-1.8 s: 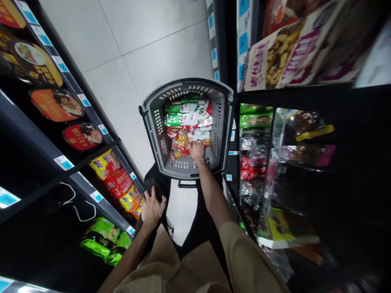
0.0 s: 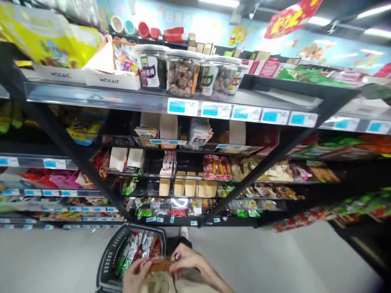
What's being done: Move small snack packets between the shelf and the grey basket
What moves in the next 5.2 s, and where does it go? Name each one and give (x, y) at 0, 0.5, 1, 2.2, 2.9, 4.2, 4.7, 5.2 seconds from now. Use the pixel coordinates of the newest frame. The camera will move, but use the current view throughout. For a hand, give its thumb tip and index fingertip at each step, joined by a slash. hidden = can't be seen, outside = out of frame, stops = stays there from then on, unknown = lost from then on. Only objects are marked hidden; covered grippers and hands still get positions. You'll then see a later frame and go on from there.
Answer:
orange sausage snack packet with red top: (161, 265) (175, 199) (207, 179) (229, 180) (221, 165) (221, 165) (218, 166) (209, 179)
left hand: (152, 261)/(150, 262) (148, 253)/(151, 250) unknown
right hand: (170, 272)/(172, 270) (190, 204)/(187, 210) (204, 194)/(204, 192) (228, 188)/(228, 194) (225, 166)/(220, 166) (220, 170)/(222, 168) (217, 165)/(218, 165) (206, 180)/(202, 173)

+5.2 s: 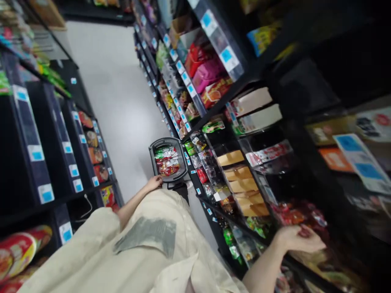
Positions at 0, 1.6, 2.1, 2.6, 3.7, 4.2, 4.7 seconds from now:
green and white snack packet: hidden hidden hidden (166, 156) hidden (177, 167) (190, 162)
left hand: (164, 180)/(164, 180) (168, 168)/(167, 169) (168, 165)/(167, 165) (169, 157)/(168, 157) unknown

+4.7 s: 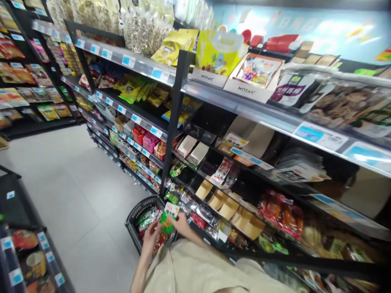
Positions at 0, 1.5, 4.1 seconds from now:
green and white snack packet: (169, 217) (181, 229) (174, 180)
left hand: (163, 222)/(161, 220) (169, 242)/(178, 240) unknown
right hand: (167, 217)/(167, 218) (184, 218)/(186, 220) (171, 183)/(174, 189)

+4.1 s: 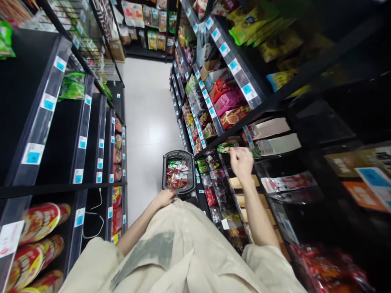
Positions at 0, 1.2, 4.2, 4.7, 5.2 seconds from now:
green and white snack packet: hidden hidden (204, 197) (217, 200) (224, 186)
right hand: (231, 150)/(228, 156) (197, 182)/(196, 184) (208, 200)/(211, 202) (220, 204)/(223, 207) (230, 189)/(227, 192)

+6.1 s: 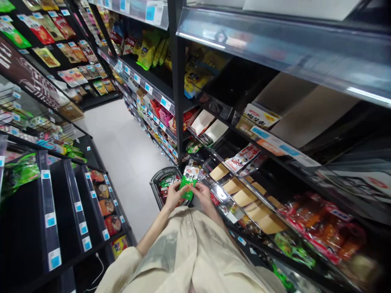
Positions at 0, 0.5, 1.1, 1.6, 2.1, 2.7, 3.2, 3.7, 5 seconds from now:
green and white snack packet: (188, 182) (189, 185) (191, 191) (225, 140) (211, 133) (206, 138) hidden hidden hidden
left hand: (189, 186)/(188, 185) (193, 193)/(190, 188) (191, 200)/(189, 192) (188, 196)/(189, 194) (183, 195)/(183, 195) (182, 198)/(183, 197) (179, 201)/(181, 200) (171, 209)/(174, 208) (172, 212)/(162, 211)
right hand: (190, 187)/(190, 186) (190, 188)/(191, 189) (195, 185)/(196, 186) (237, 146)/(235, 147) (217, 134)/(215, 133) (212, 141)/(209, 135) (208, 152)/(204, 149) unknown

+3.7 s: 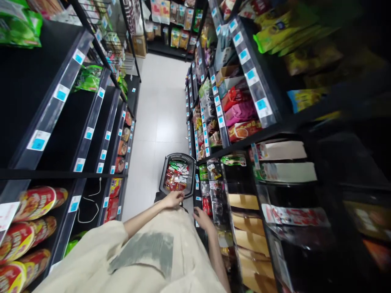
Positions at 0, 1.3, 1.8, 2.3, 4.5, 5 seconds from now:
orange sausage snack packet with red top: hidden hidden (173, 178) (185, 181) (198, 204) (235, 272)
left hand: (182, 197)/(184, 198) (169, 190)/(161, 184) (167, 190)/(161, 183) (167, 189)/(165, 186) (195, 218)/(192, 212) (230, 282)/(218, 275)

